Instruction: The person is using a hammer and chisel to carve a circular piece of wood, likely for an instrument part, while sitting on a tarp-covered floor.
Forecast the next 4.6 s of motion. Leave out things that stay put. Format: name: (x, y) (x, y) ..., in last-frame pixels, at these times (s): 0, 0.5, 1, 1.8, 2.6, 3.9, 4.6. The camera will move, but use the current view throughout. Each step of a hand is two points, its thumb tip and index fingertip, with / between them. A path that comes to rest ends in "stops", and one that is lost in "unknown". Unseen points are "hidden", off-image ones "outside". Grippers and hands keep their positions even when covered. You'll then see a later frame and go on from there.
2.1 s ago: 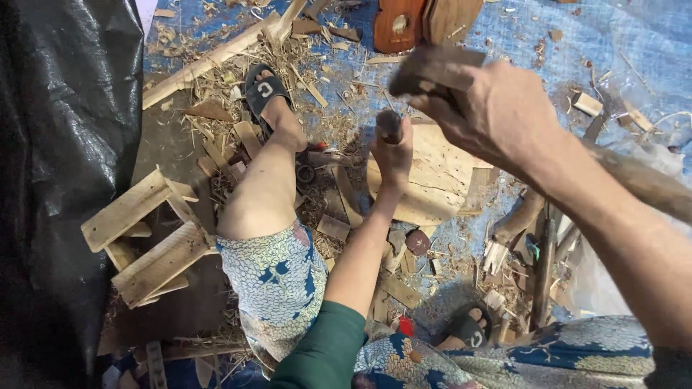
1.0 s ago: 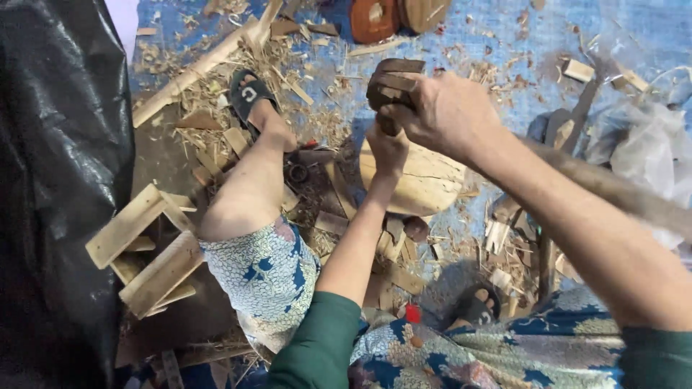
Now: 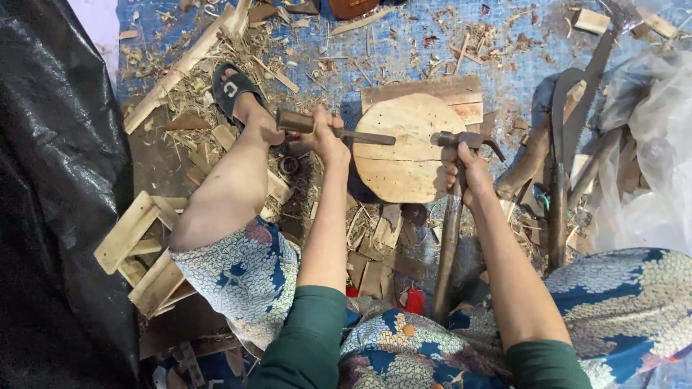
claw hammer with long wooden handle: (454, 205) (452, 206) (450, 206) (451, 208) (445, 205) (437, 221) (455, 223)
wood-handled chisel: (330, 131) (327, 130) (334, 129) (340, 166) (347, 157) (352, 177) (341, 154)
left hand: (317, 104)/(318, 114) (310, 104)/(313, 119) (322, 102)/(322, 115) (346, 141)/(340, 146) (357, 130)/(355, 131) (362, 155)/(352, 162) (353, 134)/(348, 139)
right hand: (464, 138)/(455, 157) (463, 140)/(459, 156) (460, 142)/(457, 157) (471, 141)/(464, 158) (505, 154)/(489, 166) (483, 169)/(477, 177) (487, 165)/(484, 173)

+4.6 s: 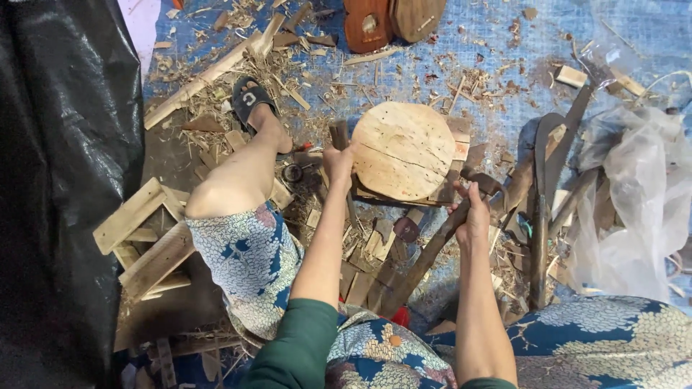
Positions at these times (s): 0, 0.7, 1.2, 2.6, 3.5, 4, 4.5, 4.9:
claw hammer with long wooden handle: (446, 232) (445, 234) (447, 239) (451, 240) (454, 238) (494, 182) (476, 140) (478, 132)
wood-handled chisel: (343, 160) (367, 159) (449, 180) (436, 170) (422, 143) (396, 132) (390, 124) (402, 123)
round pale wooden disc: (402, 150) (393, 161) stops
left hand: (356, 142)/(350, 147) (384, 154)/(378, 148) (474, 200)/(481, 177) (456, 181)/(462, 162) (445, 140)/(442, 137) (417, 124)/(411, 122) (413, 117)/(405, 117) (427, 119)/(418, 112)
right hand: (477, 179)/(474, 187) (479, 182)/(480, 191) (489, 186)/(478, 191) (496, 189)/(478, 202) (494, 182)/(480, 195) (472, 127)/(476, 151) (418, 110)/(444, 111) (421, 85)/(447, 85)

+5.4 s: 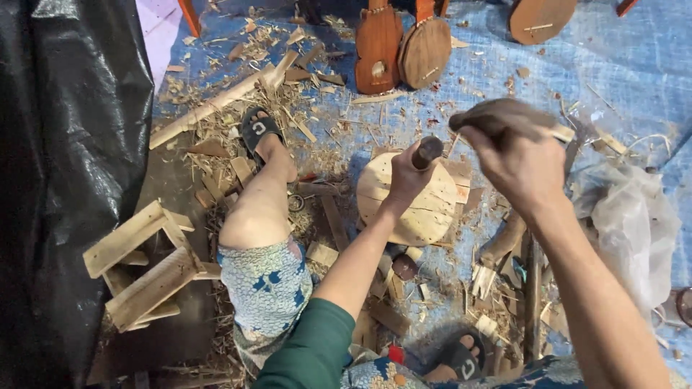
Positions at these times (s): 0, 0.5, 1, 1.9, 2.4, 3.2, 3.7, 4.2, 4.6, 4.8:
claw hammer with long wooden handle: (524, 168) (520, 189) (488, 269) (474, 251) (495, 239) (493, 242) (435, 262) stops
wood-handled chisel: (419, 159) (419, 158) (439, 177) (429, 166) (427, 171) (430, 176) (438, 202) (432, 204) (429, 190) (432, 198)
left hand: (437, 160)/(431, 148) (433, 156)/(432, 149) (464, 177)/(456, 173) (449, 163)/(446, 167) (453, 166)/(444, 167) (456, 172)/(447, 172) (460, 215)/(462, 201) (460, 210)/(454, 206) (454, 194)/(449, 190) (456, 203)/(451, 199)
right hand: (462, 130)/(475, 126) (450, 145)/(467, 137) (539, 210)/(524, 201) (478, 197)/(473, 218) (497, 188)/(496, 197) (503, 188)/(501, 187) (450, 212)/(447, 220) (440, 208)/(439, 215) (436, 208)/(436, 217) (429, 217)/(432, 220)

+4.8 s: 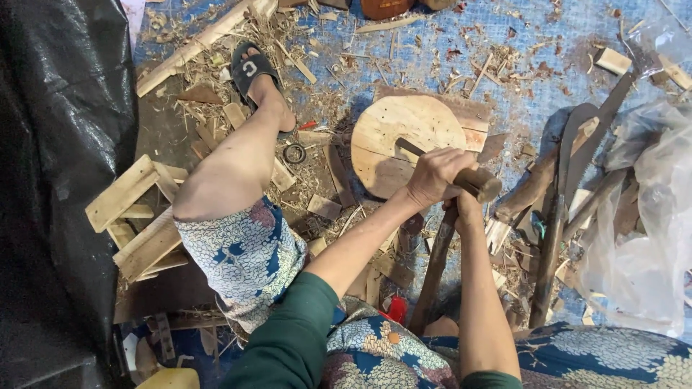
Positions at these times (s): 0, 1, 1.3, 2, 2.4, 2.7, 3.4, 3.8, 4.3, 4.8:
claw hammer with long wooden handle: (444, 236) (557, 216) (519, 177) (519, 180) (531, 173) (519, 179) (439, 232) (437, 235) (440, 230) (440, 227)
wood-handled chisel: (448, 169) (414, 132) (417, 126) (424, 136) (421, 137) (422, 125) (458, 182) (449, 188) (361, 116) (362, 111)
left hand: (476, 174)/(469, 171) (444, 124)/(434, 127) (442, 125)/(435, 122) (447, 124)/(436, 129) (448, 130)/(435, 133) (445, 120)/(436, 124) (481, 194)/(480, 183) (470, 191)/(468, 191) (373, 93)/(370, 107) (380, 94)/(371, 93)
right hand: (446, 186)/(449, 190) (566, 145)/(570, 146) (495, 136)/(513, 110) (446, 130)/(466, 120) (483, 124)/(487, 113) (479, 112)/(494, 122) (460, 182)/(458, 186) (463, 166)/(461, 179) (468, 163)/(458, 180) (467, 162)/(460, 179)

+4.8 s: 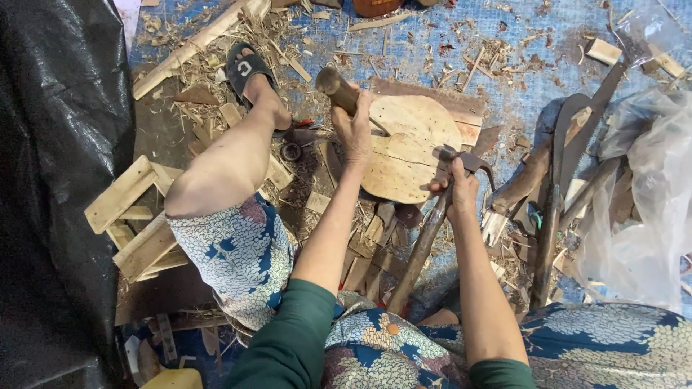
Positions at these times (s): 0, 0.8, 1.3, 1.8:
wood-handled chisel: (351, 105) (348, 113) (362, 117) (372, 118)
left hand: (369, 87)/(361, 87) (357, 83)/(347, 88) (378, 90)/(374, 101) (396, 96)/(389, 107)

